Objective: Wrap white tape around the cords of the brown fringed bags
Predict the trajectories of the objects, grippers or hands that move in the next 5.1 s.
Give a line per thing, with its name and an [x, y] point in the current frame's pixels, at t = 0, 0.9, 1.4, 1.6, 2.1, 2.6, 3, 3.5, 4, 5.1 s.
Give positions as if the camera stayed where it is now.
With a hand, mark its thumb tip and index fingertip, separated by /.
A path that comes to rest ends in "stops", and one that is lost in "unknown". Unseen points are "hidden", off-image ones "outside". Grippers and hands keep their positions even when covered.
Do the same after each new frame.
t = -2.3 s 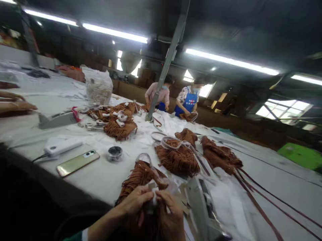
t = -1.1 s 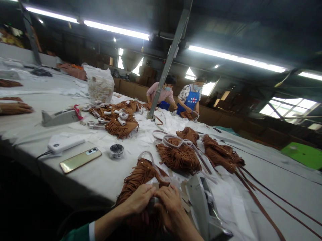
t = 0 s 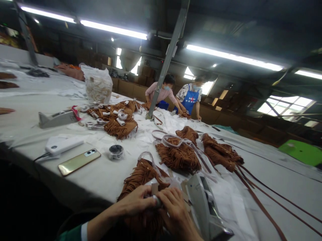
brown fringed bag with wrapped straps: [141, 190] [142, 192] [142, 193] [143, 193] [144, 193] [144, 197] [144, 194] [144, 197] [143, 197] [141, 196]
white cardboard band: [155, 194] [155, 199] [155, 198] [154, 198] [155, 197] [155, 199] [154, 199] [155, 199] [162, 209] [160, 207]
left hand: [159, 200]/[161, 201] [158, 204]/[160, 205] [158, 202]/[154, 204] [160, 198]/[154, 200] [157, 198]/[154, 197] [158, 203]/[154, 203] [158, 201]/[154, 203] [157, 200]/[154, 202] [165, 213]/[162, 213] [162, 210]/[161, 210]
right hand: [161, 203]/[156, 196] [161, 206]/[157, 198] [162, 197]/[156, 200] [162, 200]/[154, 201] [170, 210]/[163, 197] [224, 220]/[219, 226] [234, 229]/[228, 231] outside [181, 236]/outside [162, 207]/[161, 215]

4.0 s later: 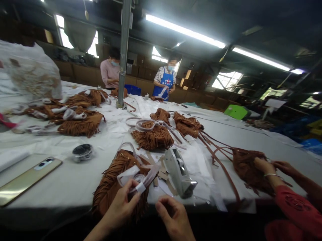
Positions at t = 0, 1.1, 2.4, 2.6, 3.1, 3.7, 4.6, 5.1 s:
brown fringed bag with wrapped straps: [120, 186] [117, 186] [120, 182] [120, 180] [128, 185] [130, 180] [129, 183] [129, 184]
left hand: [143, 191]/[141, 191] [138, 190]/[138, 191] [130, 189]/[132, 190] [126, 183]/[130, 189] [114, 175]/[113, 172] [108, 178]/[104, 186] [129, 160]/[128, 157] [130, 144]/[128, 146]
right hand: [157, 203]/[157, 207] [139, 187]/[140, 193] [130, 211]/[133, 193] [128, 213]/[135, 192] [161, 177]/[169, 170] [147, 153]/[150, 146] [130, 176]/[130, 167] [131, 176]/[131, 168]

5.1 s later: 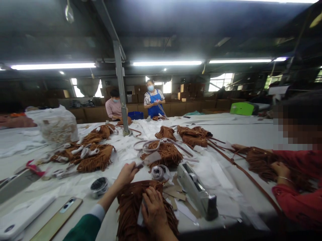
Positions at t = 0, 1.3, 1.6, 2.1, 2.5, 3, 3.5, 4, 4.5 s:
brown fringed bag with wrapped straps: [143, 213] [136, 190] [126, 216] [136, 217] [135, 199] [142, 190] [140, 196] [140, 196] [142, 200]
left hand: [137, 169]/[136, 171] [126, 170]/[124, 175] [126, 183]/[124, 187] [117, 197]/[124, 192] [131, 167]/[138, 163] [137, 164]/[141, 169] [135, 168]/[135, 177] [136, 167]/[135, 176] unknown
right hand: [144, 203]/[142, 194] [145, 188]/[149, 177] [131, 169]/[131, 172] [139, 161]/[140, 170] [135, 157]/[137, 165] [152, 148]/[151, 149] [151, 164]/[150, 155] [153, 162]/[152, 152] [146, 170]/[144, 177]

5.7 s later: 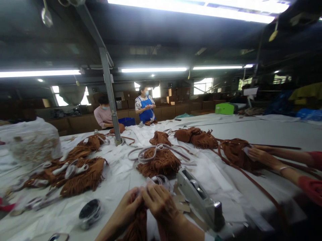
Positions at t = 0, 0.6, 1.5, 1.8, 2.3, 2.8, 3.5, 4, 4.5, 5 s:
left hand: [147, 192]/[146, 197] [135, 205]/[134, 207] [133, 202]/[132, 206] [132, 199]/[133, 204] [137, 201]/[142, 193] [133, 196]/[135, 195] [135, 197]/[132, 202] [138, 199]/[141, 199] [134, 199]/[137, 206] [138, 200]/[138, 209]
right hand: [148, 194]/[142, 186] [144, 192]/[141, 190] [133, 194]/[132, 197] [132, 194]/[133, 197] [140, 191]/[140, 201] [138, 191]/[136, 192] [135, 191]/[136, 201] [138, 192]/[136, 200] [135, 207]/[133, 190] [129, 214]/[131, 196]

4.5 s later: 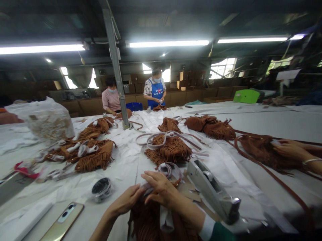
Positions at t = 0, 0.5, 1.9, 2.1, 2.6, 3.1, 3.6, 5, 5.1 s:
brown and white cardboard strip: hidden hidden hidden hidden [194, 190] [159, 197] [148, 195] [144, 188] [144, 185]
left hand: [144, 187]/[147, 193] [148, 189]/[148, 196] [139, 197]/[139, 192] [141, 197]/[142, 192] [141, 196]/[141, 190] [138, 189]/[142, 189] [139, 191]/[141, 188] [144, 191]/[144, 197] [146, 191]/[145, 195]
right hand: [146, 195]/[143, 179] [139, 201]/[141, 183] [182, 182]/[180, 182] [185, 196]/[184, 193] [202, 197]/[198, 198] [161, 196]/[161, 207] [148, 190]/[150, 201] [147, 195]/[145, 193] [147, 192]/[145, 191]

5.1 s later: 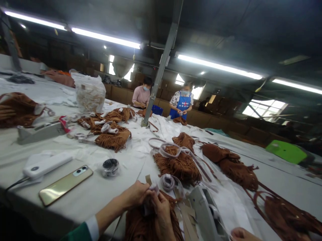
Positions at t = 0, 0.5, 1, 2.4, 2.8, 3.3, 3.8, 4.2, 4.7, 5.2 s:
brown fringed bag with wrapped straps: [150, 221] [149, 222] [148, 223] [151, 218] [151, 222] [152, 222] [149, 221] [150, 216] stops
brown and white cardboard strip: [150, 185] [150, 181] [150, 181] [152, 184] [151, 186] [147, 185] [145, 185] [151, 178] [149, 180] [149, 184]
left hand: [150, 191]/[148, 194] [147, 192]/[149, 194] [150, 190]/[149, 190] [149, 191]/[151, 180] [150, 193]/[153, 192] [148, 190]/[148, 192] [149, 184]/[147, 188] [153, 181]/[148, 188] [150, 184]/[149, 188] [148, 178]/[146, 184]
right hand: [153, 193]/[149, 191] [155, 188]/[149, 188] [154, 189]/[150, 189] [155, 191]/[151, 193] [156, 192]/[151, 197] [148, 194]/[146, 195] [146, 204]/[149, 193] [155, 178]/[153, 177] [150, 178]/[152, 174] [149, 190]/[147, 181]

